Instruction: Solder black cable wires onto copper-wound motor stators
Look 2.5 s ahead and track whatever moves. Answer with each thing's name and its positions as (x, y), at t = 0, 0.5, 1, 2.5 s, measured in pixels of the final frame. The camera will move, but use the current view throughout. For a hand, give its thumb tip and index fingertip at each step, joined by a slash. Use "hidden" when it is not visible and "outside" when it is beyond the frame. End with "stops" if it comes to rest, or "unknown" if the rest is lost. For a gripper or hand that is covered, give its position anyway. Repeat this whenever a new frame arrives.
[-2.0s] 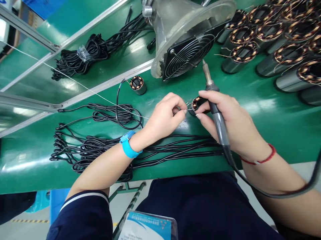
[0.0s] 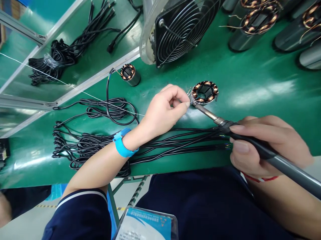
soldering iron: (258, 147) (260, 144) (268, 115) (219, 104)
copper-wound motor stator: (204, 94) (204, 94) (204, 94) (203, 105)
thin silver solder wire: (73, 87) (75, 89) (65, 82) (41, 91)
left hand: (185, 104)/(185, 107) (185, 104)/(185, 106) (184, 103)/(186, 106) (194, 104)/(185, 110)
right hand: (227, 137)/(227, 123) (231, 137)/(232, 127) (225, 112)/(251, 67) (195, 109)/(197, 79)

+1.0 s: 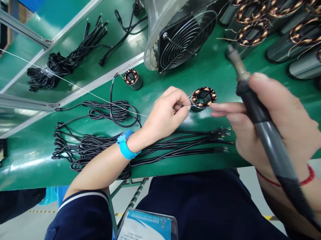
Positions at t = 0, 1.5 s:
soldering iron: (261, 120) (218, 109)
copper-wound motor stator: (203, 99) (202, 109)
thin silver solder wire: (75, 85) (53, 93)
left hand: (184, 107)/(187, 110) (194, 108)/(186, 113)
right hand: (223, 116)/(245, 78) (196, 113)/(198, 86)

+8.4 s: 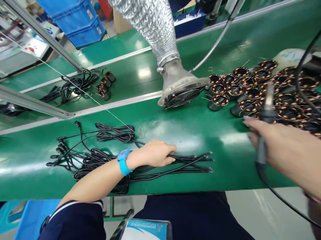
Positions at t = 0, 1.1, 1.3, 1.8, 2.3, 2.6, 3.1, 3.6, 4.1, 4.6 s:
soldering iron: (264, 133) (201, 137) (193, 139) (192, 141) (193, 142) (197, 138) (203, 134) (227, 132) (242, 132) (241, 133)
copper-wound motor stator: hidden (188, 136) (185, 137) (183, 140) (183, 141) (187, 136) (191, 132) stops
black cable: (115, 133) (115, 133) (115, 133) (115, 133) (115, 133) (115, 133) (115, 133) (117, 133) (121, 133) (123, 132)
thin silver solder wire: (80, 90) (91, 92) (88, 87) (110, 109) (95, 95) (95, 93) (93, 98) (127, 87) (98, 92) (95, 97)
left hand: (172, 159)/(169, 156) (175, 135)/(175, 139) (182, 130)/(179, 134) (184, 128)/(175, 135) (186, 130)/(177, 137) (181, 135)/(175, 137) (183, 141)/(182, 142) (177, 144)/(174, 147) (178, 144)/(174, 144) (182, 144)/(178, 144)
right hand: (248, 134)/(242, 123) (187, 142)/(186, 128) (184, 142)/(181, 130) (180, 147)/(180, 130) (180, 146)/(179, 132) (182, 142)/(184, 127) (187, 138)/(189, 122) (211, 129)/(216, 117) (218, 128)/(231, 117) (212, 131)/(224, 116)

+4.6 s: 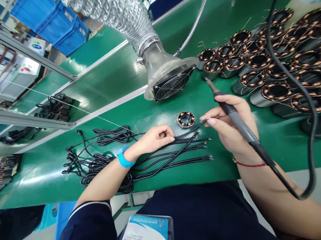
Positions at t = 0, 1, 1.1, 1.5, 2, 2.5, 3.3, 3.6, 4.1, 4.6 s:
soldering iron: (236, 118) (196, 136) (196, 135) (211, 132) (212, 136) (209, 136) (206, 136) (207, 137) (192, 122) (191, 123)
black cable: (113, 136) (103, 139) (105, 139) (110, 136) (113, 135) (113, 135) (113, 135) (114, 135) (110, 138) (108, 139)
thin silver solder wire: (75, 107) (65, 112) (59, 117) (80, 109) (86, 111) (89, 112) (91, 112) (90, 110) (84, 111) (96, 102)
left hand: (176, 138)/(173, 138) (174, 142)/(177, 150) (176, 138)/(171, 142) (172, 120)/(169, 124) (171, 119)/(169, 123) (172, 119)/(170, 123) (172, 118)/(170, 123) (172, 118)/(171, 122) (169, 118)/(166, 120) (172, 122)/(173, 125)
right hand: (203, 121)/(214, 100) (175, 141)/(179, 123) (175, 137)/(179, 119) (196, 131)/(196, 119) (199, 133)/(196, 123) (197, 134)/(194, 123) (195, 135)/(192, 123) (192, 134)/(192, 121) (179, 123)/(177, 106) (176, 123)/(177, 106)

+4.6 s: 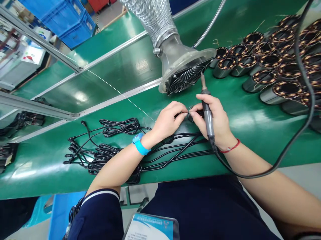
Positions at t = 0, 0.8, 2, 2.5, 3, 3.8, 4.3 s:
soldering iron: (207, 113) (239, 135) (228, 131) (223, 126) (219, 121) (206, 117) (210, 116)
black cable: (120, 128) (124, 126) (127, 122) (129, 122) (128, 122) (125, 124) (125, 125)
thin silver solder wire: (113, 88) (98, 95) (111, 101) (115, 102) (112, 100) (108, 97) (112, 94)
right hand: (190, 114)/(194, 97) (221, 128)/(215, 122) (214, 131)/(212, 121) unknown

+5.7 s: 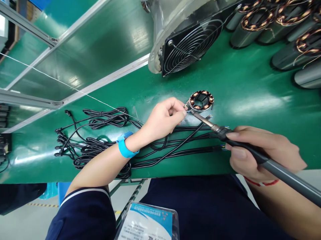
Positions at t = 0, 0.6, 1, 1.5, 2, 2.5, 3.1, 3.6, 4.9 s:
soldering iron: (253, 152) (246, 141) (231, 110) (216, 107) (212, 112) (211, 110) (223, 103) (298, 121) (210, 109)
copper-wound motor stator: (201, 102) (201, 102) (200, 102) (199, 102) (196, 110) (195, 111) (173, 96) (139, 77) (139, 77)
copper-wound motor stator: (308, 75) (308, 75) (308, 75) (308, 75) (308, 75) (308, 75) (308, 75) (308, 75) (194, 109)
black cable: (107, 118) (106, 119) (104, 120) (100, 119) (99, 119) (97, 119) (97, 119) (95, 120) (102, 119)
thin silver solder wire: (78, 90) (77, 89) (67, 86) (53, 85) (41, 85) (38, 87) (49, 76) (41, 66) (19, 69)
left hand: (184, 114)/(181, 115) (185, 113)/(181, 114) (184, 112)/(181, 113) (183, 112)/(184, 111) (184, 109)/(179, 112) (186, 110)/(180, 114) (156, 87)/(160, 90) (138, 104)/(140, 108) (175, 110)/(173, 116)
right hand: (228, 144)/(224, 136) (218, 132)/(226, 115) (202, 110)/(204, 80) (196, 110)/(197, 84) (191, 115)/(190, 92) (189, 113)/(189, 91) (201, 103)/(202, 83) (265, 120)/(253, 98) (191, 118)/(187, 98)

